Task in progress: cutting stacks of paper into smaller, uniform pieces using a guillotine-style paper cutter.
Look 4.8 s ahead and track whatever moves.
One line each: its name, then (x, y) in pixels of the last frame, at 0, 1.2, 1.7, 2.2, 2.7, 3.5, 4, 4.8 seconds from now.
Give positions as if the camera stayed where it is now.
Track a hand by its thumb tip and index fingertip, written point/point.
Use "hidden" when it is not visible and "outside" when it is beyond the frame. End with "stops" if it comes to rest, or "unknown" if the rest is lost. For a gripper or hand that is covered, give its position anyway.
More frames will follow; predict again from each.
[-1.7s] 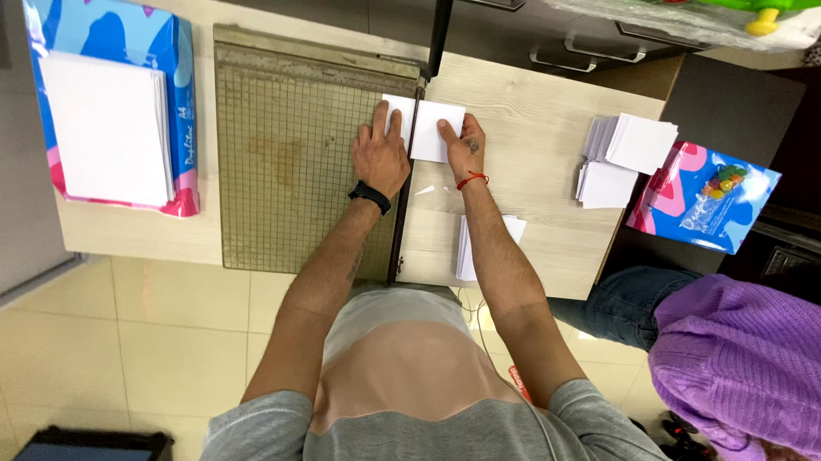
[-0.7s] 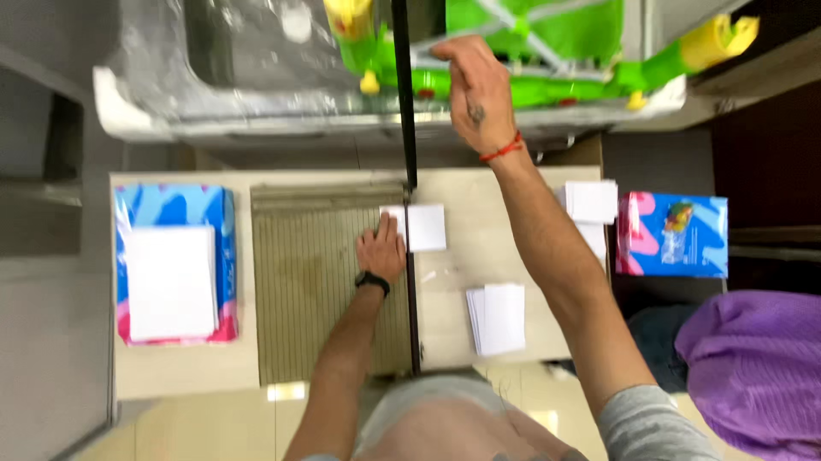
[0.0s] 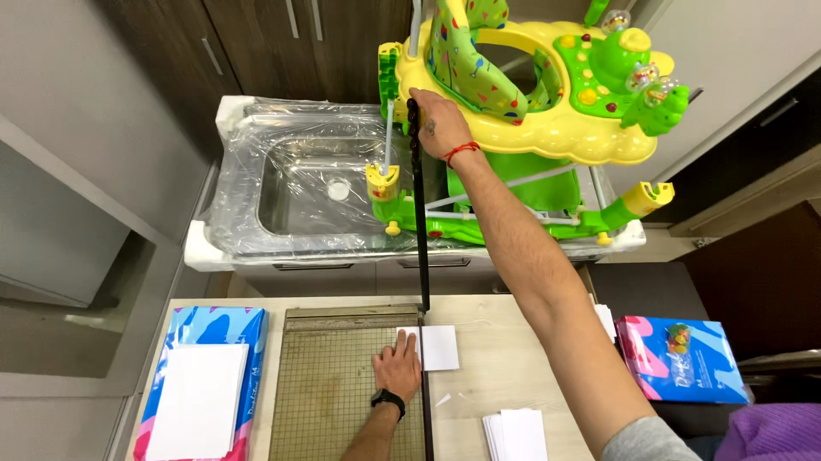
black paper cutter blade arm: (419, 211) (454, 443) (450, 426) (443, 412) (445, 416) (434, 282) (436, 209) (435, 232)
small stack of white paper: (428, 348) (439, 352) (435, 352) (434, 355) (437, 359) (436, 358) (443, 359) (447, 352)
right hand: (432, 125)/(410, 88) outside outside outside outside (414, 290)/(426, 266) (418, 262)/(435, 257) (424, 296)/(434, 277)

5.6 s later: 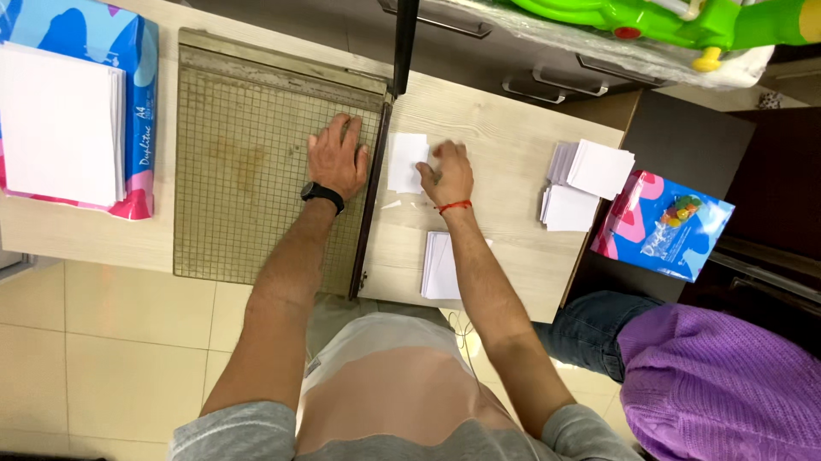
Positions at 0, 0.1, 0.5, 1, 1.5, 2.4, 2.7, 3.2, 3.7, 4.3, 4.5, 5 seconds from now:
small stack of white paper: (408, 163) (405, 164) (405, 171) (405, 175) (379, 213) (297, 212) (327, 238) (410, 260) (543, 251) (572, 217) stops
left hand: (368, 143)/(359, 118) (367, 143)/(358, 118) (366, 145)/(360, 121) (366, 141)/(362, 123) (358, 206)/(363, 181) (286, 211)/(294, 204) (313, 239)/(316, 233) (396, 262)/(393, 271) (429, 279)/(430, 272) (415, 272)/(414, 256) (424, 273)/(421, 255) (421, 272)/(421, 260)
right hand: (419, 168)/(435, 156) (407, 168)/(410, 133) (404, 183)/(408, 149) (404, 182)/(410, 157) (370, 214)/(396, 206) (313, 210)/(315, 201) (336, 238)/(343, 236) (412, 255)/(412, 259) (540, 249)/(532, 252) (492, 259)/(493, 258) (465, 263)/(479, 264) (465, 259)/(473, 262)

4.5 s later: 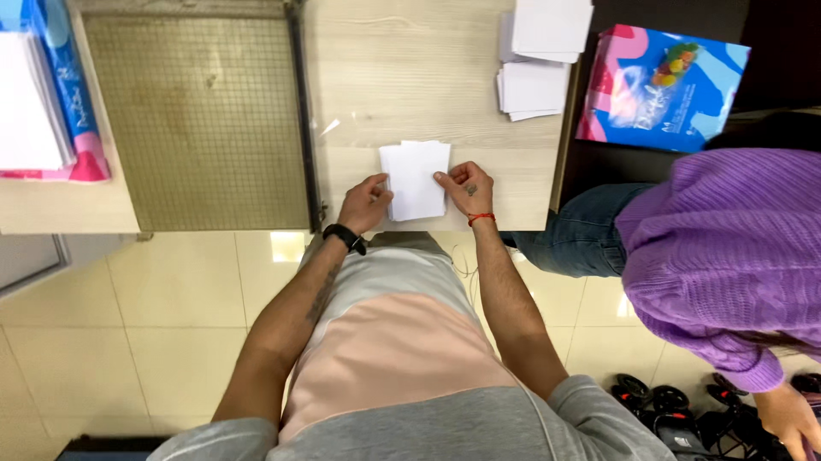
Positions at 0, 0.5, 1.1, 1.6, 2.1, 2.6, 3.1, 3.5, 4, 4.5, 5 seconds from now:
bunch of white paper sheets: (416, 181) (413, 178) (405, 183) (374, 179) (372, 176) (383, 180) (379, 179) (376, 177) (378, 175) (394, 171) (373, 166)
left hand: (390, 192)/(387, 176) (389, 193)/(389, 183) (397, 191)/(396, 186) (369, 182)/(367, 179) (371, 180)/(368, 176) (377, 183)/(374, 178) (374, 182)/(371, 175) (372, 179)/(370, 174) (374, 176)/(370, 170) (383, 172)/(380, 167) (368, 170)/(362, 163)
right hand: (433, 174)/(452, 175) (435, 171)/(445, 174) (424, 190)/(430, 196) (426, 180)/(446, 179) (441, 177)/(450, 178) (420, 177)/(420, 179) (427, 173)/(446, 172) (435, 175)/(444, 178) (440, 173)/(446, 176) (434, 173)/(430, 176) (447, 150)/(460, 148)

